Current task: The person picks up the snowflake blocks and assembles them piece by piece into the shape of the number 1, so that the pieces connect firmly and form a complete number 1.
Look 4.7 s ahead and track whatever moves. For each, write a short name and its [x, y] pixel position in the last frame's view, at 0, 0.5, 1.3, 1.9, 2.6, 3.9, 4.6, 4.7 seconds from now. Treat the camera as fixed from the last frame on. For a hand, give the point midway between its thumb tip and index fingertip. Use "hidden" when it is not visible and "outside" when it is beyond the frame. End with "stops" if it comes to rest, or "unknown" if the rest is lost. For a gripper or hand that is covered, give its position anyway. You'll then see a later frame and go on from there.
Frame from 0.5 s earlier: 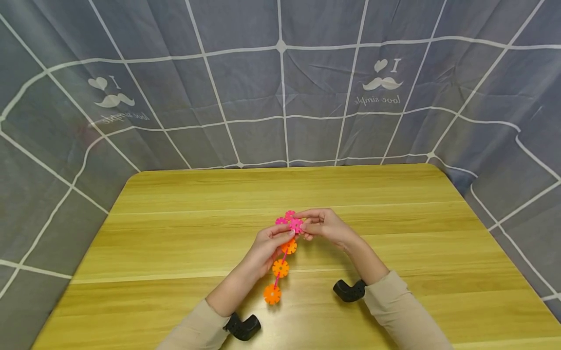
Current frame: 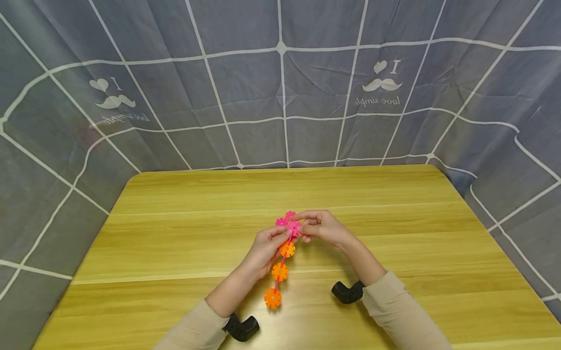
pink snowflake block: [294, 228] [292, 231] [287, 228] [280, 226] [279, 228] [283, 230] stops
coral pink snowflake block: [290, 216] [290, 216] [290, 216] [290, 216] [292, 217] [297, 219] [300, 224] [300, 224]
left hand: [289, 232] [289, 233] [283, 231] [276, 229] [275, 230] [280, 232] stops

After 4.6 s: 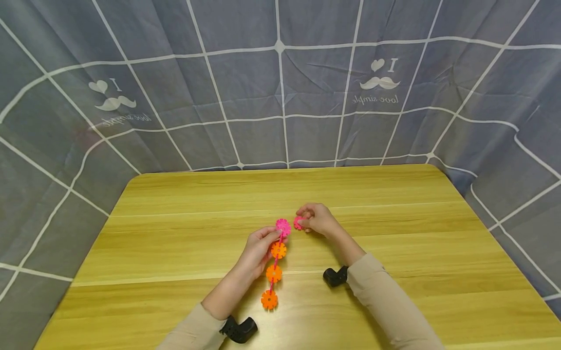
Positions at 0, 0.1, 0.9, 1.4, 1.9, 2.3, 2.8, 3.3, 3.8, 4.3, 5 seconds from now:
coral pink snowflake block: [299, 223] [299, 223] [291, 218] [292, 221] [289, 219] [290, 220] [291, 217] [289, 219] [285, 220] [279, 218] [273, 216]
left hand: [280, 231] [280, 231] [283, 235] [285, 237] [282, 234] [284, 233] [286, 231] [288, 227] [286, 227] [278, 224] [272, 222]
right hand: [294, 220] [294, 219] [289, 218] [287, 220] [287, 220] [287, 219] [287, 217] [286, 218] [281, 220] [281, 217] [278, 220]

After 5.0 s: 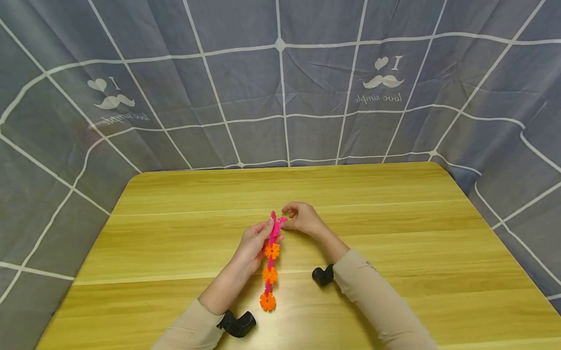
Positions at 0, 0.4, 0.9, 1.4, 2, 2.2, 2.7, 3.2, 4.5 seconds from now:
orange and pink snowflake block chain: [271, 269] [271, 269] [270, 271] [274, 272] [277, 274] [277, 275] [275, 276] [274, 274] [272, 250]
pink snowflake block: [276, 229] [276, 229] [275, 231] [278, 232] [283, 235] [284, 235] [286, 239] [287, 238] [269, 214]
coral pink snowflake block: [273, 217] [273, 217] [273, 218] [276, 220] [281, 222] [282, 222] [286, 225] [287, 226] [267, 203]
pink snowflake block: [282, 221] [283, 222] [286, 221] [290, 216] [285, 211] [285, 211] [286, 214] [286, 216] [264, 194]
left hand: [273, 222] [272, 222] [272, 224] [275, 227] [280, 229] [281, 229] [283, 231] [284, 230] [261, 202]
right hand: [279, 220] [279, 225] [283, 220] [285, 212] [280, 205] [280, 204] [279, 210] [280, 212] [276, 227]

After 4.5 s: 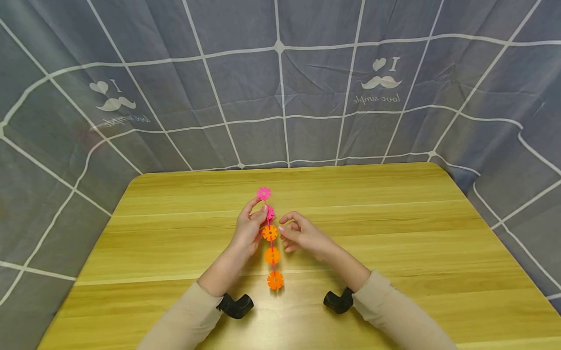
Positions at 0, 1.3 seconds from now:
orange and pink snowflake block chain: [272, 250] [270, 236]

